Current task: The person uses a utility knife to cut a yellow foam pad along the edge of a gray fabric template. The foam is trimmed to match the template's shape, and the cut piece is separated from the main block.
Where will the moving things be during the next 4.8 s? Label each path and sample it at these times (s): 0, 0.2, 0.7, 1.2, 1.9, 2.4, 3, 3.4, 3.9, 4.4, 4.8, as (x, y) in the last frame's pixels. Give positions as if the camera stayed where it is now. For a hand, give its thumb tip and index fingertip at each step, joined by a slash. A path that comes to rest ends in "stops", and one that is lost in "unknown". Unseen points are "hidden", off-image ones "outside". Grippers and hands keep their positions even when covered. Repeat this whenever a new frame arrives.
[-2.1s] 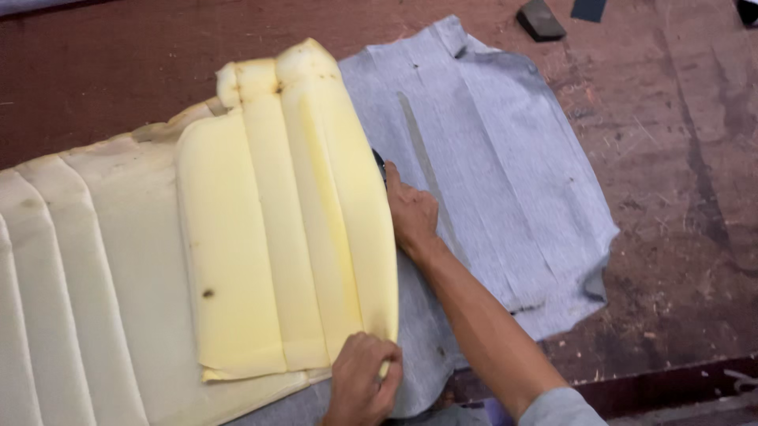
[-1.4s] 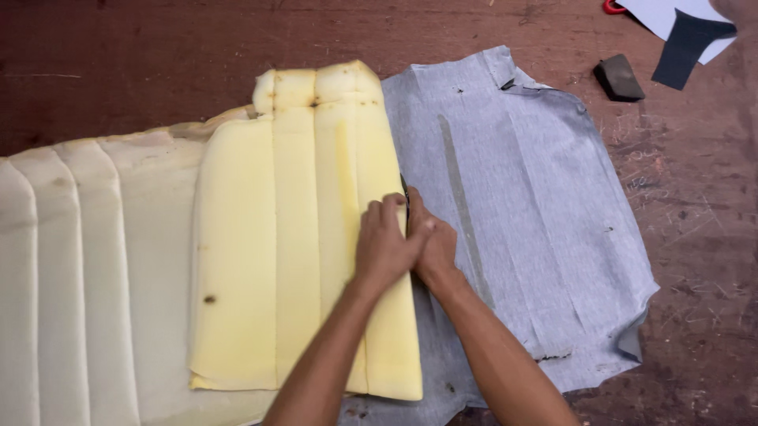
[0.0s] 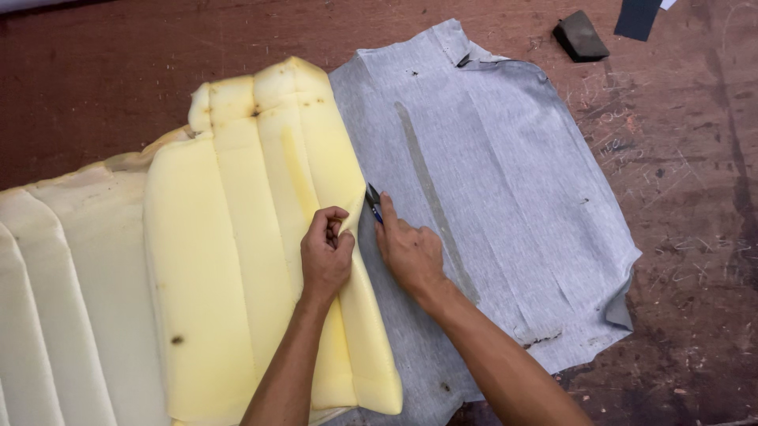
yellow ribbed foam pad: (255, 254) (261, 257) (268, 266) (259, 267) (260, 266) (262, 262) (261, 262) (265, 266) (265, 263) (257, 269) (256, 272)
left hand: (347, 233)/(345, 218) (353, 240)/(351, 224) (361, 256)/(363, 241) (369, 232)/(366, 225) (350, 217)/(352, 202) (353, 216)/(346, 183) (352, 216)/(342, 183) (357, 222)/(349, 190) (348, 221)/(339, 193) (336, 222)/(321, 194) (332, 225)/(317, 196)
right hand: (378, 228)/(386, 196) (376, 220)/(385, 191) (376, 211)/(389, 184) (377, 224)/(385, 183) (370, 214)/(375, 182) (377, 213)/(380, 184) (376, 216)/(380, 186) (372, 204)/(378, 173) (375, 206)/(381, 177) (373, 213)/(380, 181) (369, 219)/(376, 187)

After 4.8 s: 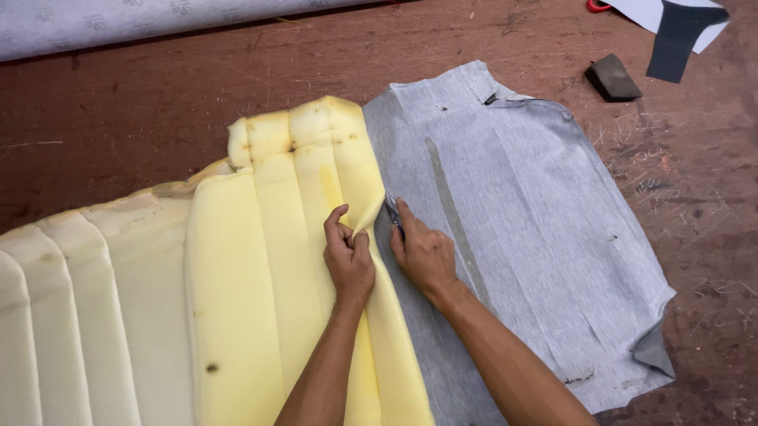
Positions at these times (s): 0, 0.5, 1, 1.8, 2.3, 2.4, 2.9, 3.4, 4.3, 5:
black and blue thread snips: (393, 214) (390, 200) (391, 201) (388, 202) (387, 196) (390, 199) (406, 209) (394, 200) (380, 182) (375, 176)
left hand: (359, 235)/(346, 208) (369, 239)/(359, 215) (362, 238)/(351, 214) (354, 241)/(341, 218) (349, 245)/(336, 222) (352, 243)/(338, 219) (386, 205)/(370, 160) (355, 193)/(359, 162) (355, 193)/(358, 167) (352, 193)/(357, 170)
right hand: (395, 229)/(402, 199) (387, 211)/(397, 183) (391, 214)/(397, 187) (390, 214)/(395, 186) (389, 211)/(393, 185) (391, 214)/(399, 187) (401, 218)/(413, 193) (391, 210)/(399, 183) (381, 193)/(383, 167) (376, 191)/(381, 165)

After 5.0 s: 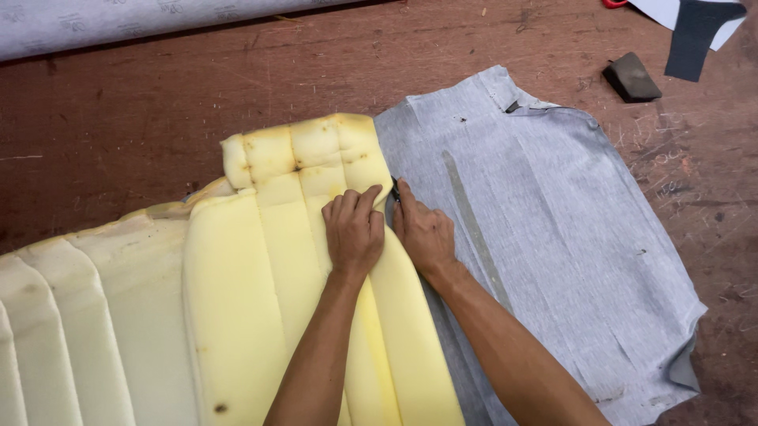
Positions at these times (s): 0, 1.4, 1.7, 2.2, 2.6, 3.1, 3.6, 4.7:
yellow ribbed foam pad: (296, 301) (299, 303) (307, 304) (311, 303) (296, 293) (292, 283) stops
black and blue thread snips: (396, 192) (394, 184) (408, 188) (432, 193) (404, 176) (390, 161) stops
left hand: (373, 210)/(378, 186) (367, 215)/(373, 190) (367, 214)/(370, 187) (393, 178)/(386, 179) (378, 169)/(369, 177) (380, 167)/(370, 177) (386, 170)/(375, 180) (376, 170)/(365, 181)
right hand: (397, 207)/(402, 180) (396, 197)/(400, 172) (410, 201)/(414, 178) (425, 201)/(436, 173) (402, 186)/(409, 158) (392, 175)/(397, 148) stops

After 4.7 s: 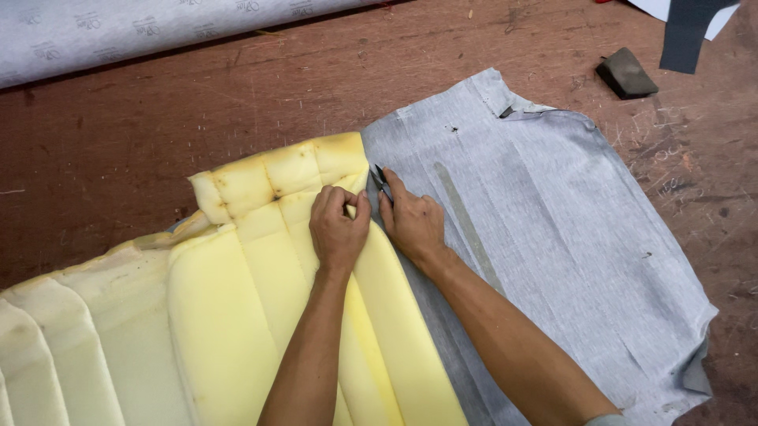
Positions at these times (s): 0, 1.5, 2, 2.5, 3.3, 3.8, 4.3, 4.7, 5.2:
yellow ribbed foam pad: (282, 322) (274, 373) (276, 342) (270, 371) (275, 393) (278, 393) (278, 395) (277, 390) (276, 402)
black and blue thread snips: (381, 182) (432, 294) (506, 234) (499, 393) outside outside outside outside outside
left hand: (363, 194)/(351, 206) (357, 294)/(325, 260) outside/(466, 410) outside outside outside outside outside outside
right hand: (380, 195)/(386, 169) (425, 303)/(434, 274) (501, 245)/(510, 220) (490, 407)/(497, 369) outside outside outside outside outside

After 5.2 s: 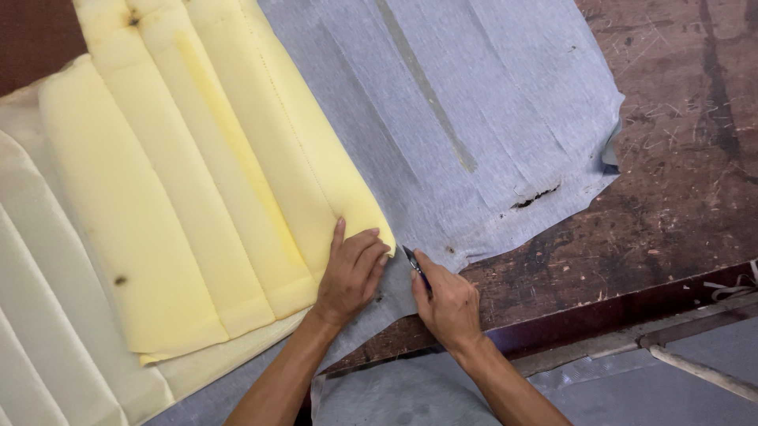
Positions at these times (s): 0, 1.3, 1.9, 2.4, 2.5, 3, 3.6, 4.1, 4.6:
yellow ribbed foam pad: (210, 178) (219, 172) (210, 168) (215, 161) (216, 160) (223, 167) (227, 171) stops
black and blue thread snips: (417, 267) (418, 247) (415, 262) (410, 248) (411, 248) (417, 258) (414, 254) stops
left hand: (386, 257)/(385, 248) (395, 256)/(397, 245) (386, 253)/(381, 242) (392, 259)/(388, 245) (392, 260)/(388, 246) (393, 256)/(388, 245) (395, 260)/(391, 249) (397, 267)/(393, 255) (393, 261)/(387, 251)
right hand: (414, 273)/(418, 250) (414, 258)/(422, 232) (412, 272)/(421, 245) (407, 256)/(416, 231) (407, 257)/(416, 232) (415, 266)/(422, 243) (410, 264)/(418, 240) (405, 257)/(414, 232) (407, 259)/(414, 237)

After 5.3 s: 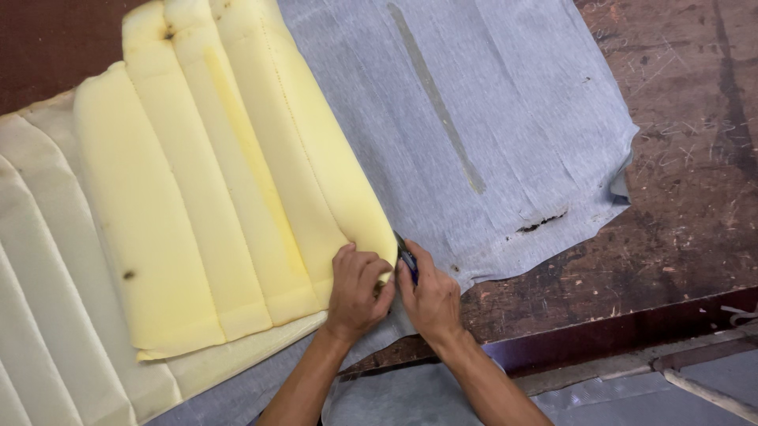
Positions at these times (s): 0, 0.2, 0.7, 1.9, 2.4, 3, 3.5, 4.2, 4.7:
yellow ribbed foam pad: (229, 185) (230, 186) (228, 183) (222, 183) (228, 182) (235, 183) (234, 180) (248, 177) (241, 177)
black and blue thread snips: (406, 256) (407, 254) (407, 255) (404, 267) (404, 255) (394, 226) (400, 233) (391, 194) (379, 180)
left hand: (392, 276)/(387, 267) (394, 280)/(390, 267) (376, 267)/(370, 257) (387, 248)/(383, 241) (389, 250)/(385, 244) (388, 261)/(383, 258) (379, 251)/(371, 251) (394, 276)/(387, 274) (390, 206)/(372, 197)
right hand: (403, 263)/(412, 240) (402, 261)/(411, 238) (403, 261)/(410, 241) (409, 285)/(415, 256) (409, 276)/(413, 249) (396, 245)/(401, 218) (407, 252)/(412, 224) (393, 210)/(399, 185) (379, 195)/(383, 165)

